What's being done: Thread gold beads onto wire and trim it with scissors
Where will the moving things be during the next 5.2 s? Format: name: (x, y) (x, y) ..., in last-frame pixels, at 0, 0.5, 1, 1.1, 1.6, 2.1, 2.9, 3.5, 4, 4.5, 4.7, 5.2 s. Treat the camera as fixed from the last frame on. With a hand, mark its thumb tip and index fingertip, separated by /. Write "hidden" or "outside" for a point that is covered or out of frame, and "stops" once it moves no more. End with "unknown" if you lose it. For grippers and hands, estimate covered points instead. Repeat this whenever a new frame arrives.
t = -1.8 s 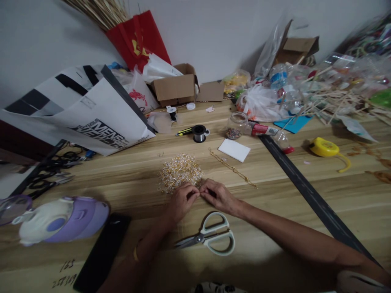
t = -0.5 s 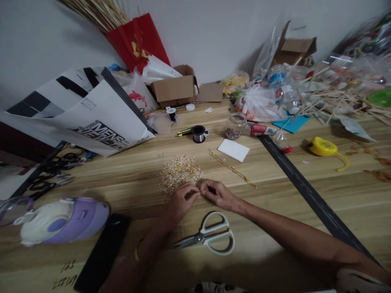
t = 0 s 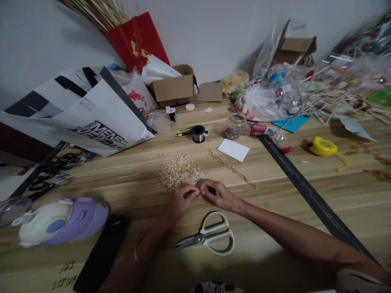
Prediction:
wire strand with gold beads: (199, 193) (197, 194) (196, 195) (196, 195) (194, 196) stops
left hand: (198, 192)/(200, 195) (199, 190)/(197, 194) (199, 189)/(195, 192) (197, 187)/(194, 191) (196, 187)/(191, 190) (195, 184)/(190, 188) (196, 188)/(193, 191) (197, 189)/(193, 192) (197, 189)/(193, 192) (197, 190)/(193, 193) (196, 189)/(191, 192) (199, 189)/(195, 192)

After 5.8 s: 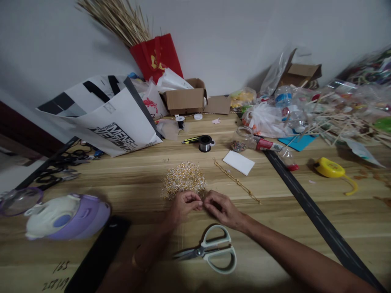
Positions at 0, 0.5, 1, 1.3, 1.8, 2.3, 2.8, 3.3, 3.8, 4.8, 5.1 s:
left hand: (205, 204)/(200, 203) (205, 204)/(199, 202) (205, 205)/(197, 203) (205, 205)/(198, 204) (205, 206)/(199, 205) (203, 204)/(201, 201) (200, 199)/(198, 197) (205, 213)/(198, 211) (201, 208)/(199, 213) (203, 204)/(196, 207) (203, 203)/(196, 206)

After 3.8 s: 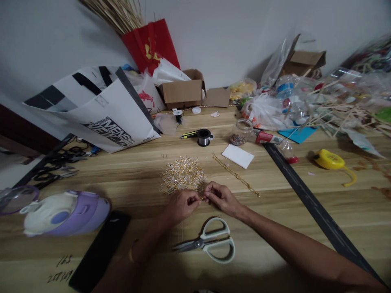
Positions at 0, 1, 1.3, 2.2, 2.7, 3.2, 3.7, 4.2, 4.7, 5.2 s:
left hand: (199, 202)/(198, 207) (202, 198)/(194, 201) (202, 197)/(194, 200) (204, 201)/(202, 200) (206, 200)/(201, 200) (206, 200)/(200, 199) (206, 201)/(201, 200) (205, 199)/(201, 199) stops

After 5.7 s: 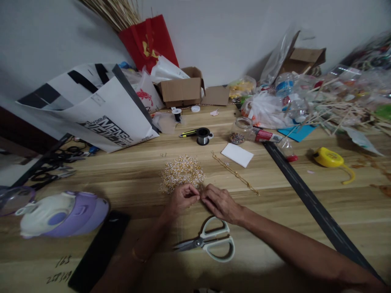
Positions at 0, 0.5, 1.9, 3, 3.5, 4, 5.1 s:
left hand: (203, 199)/(197, 197) (204, 198)/(197, 197) (201, 197)/(202, 198) (195, 194)/(200, 198) (190, 196)/(194, 202) (194, 193)/(191, 199) (201, 197)/(196, 203)

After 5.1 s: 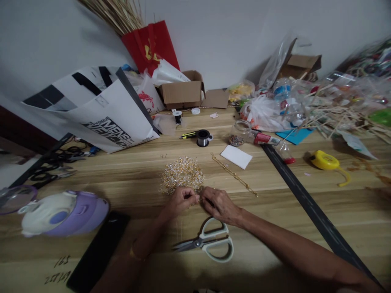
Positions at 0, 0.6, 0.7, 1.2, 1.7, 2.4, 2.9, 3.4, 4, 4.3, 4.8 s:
white-handled scissors: (206, 242) (206, 242) (206, 242) (206, 242) (206, 242) (204, 240) (213, 213) (220, 188) (217, 189) stops
wire strand with gold beads: (195, 203) (187, 207) (187, 207) (191, 204) (190, 204) (181, 207) stops
left hand: (201, 198)/(196, 204) (193, 189)/(192, 178) (187, 184)/(188, 179) (197, 201)/(200, 199) (198, 199)/(198, 200) (196, 194)/(192, 196) (193, 191)/(191, 194) (188, 187)/(188, 188) (186, 186)/(187, 188) (188, 187)/(189, 189) (189, 190)/(190, 189)
right hand: (206, 201)/(204, 205) (205, 201)/(204, 205) (204, 200)/(204, 204) (203, 199)/(204, 203) (204, 198)/(205, 201) (211, 246)/(198, 235) unknown

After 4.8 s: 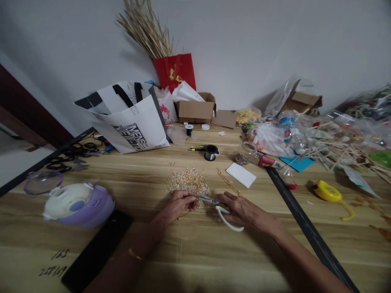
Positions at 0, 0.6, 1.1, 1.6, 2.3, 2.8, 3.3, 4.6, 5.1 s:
white-handled scissors: (219, 204) (219, 207) (219, 207) (219, 207) (222, 209) (230, 216) (217, 237) (220, 237) (220, 237)
wire strand with gold beads: (187, 212) (188, 212) (188, 212) (188, 212) (188, 213) (188, 212) (188, 213) (198, 213) (201, 207)
left hand: (197, 198)/(197, 199) (199, 201)/(199, 201) (198, 201)/(198, 200) (199, 201)/(199, 201) (201, 203)/(200, 203) (201, 204)/(199, 204) (201, 205)/(200, 201) (205, 209)/(202, 206) (204, 207)/(202, 204)
right hand: (222, 215)/(216, 206) (222, 216)/(214, 204) (221, 216)/(215, 207) (222, 216)/(215, 208) (225, 216)/(219, 211) (235, 225)/(229, 222) (224, 243)/(219, 240) (202, 215)/(205, 216) (210, 204)/(212, 206)

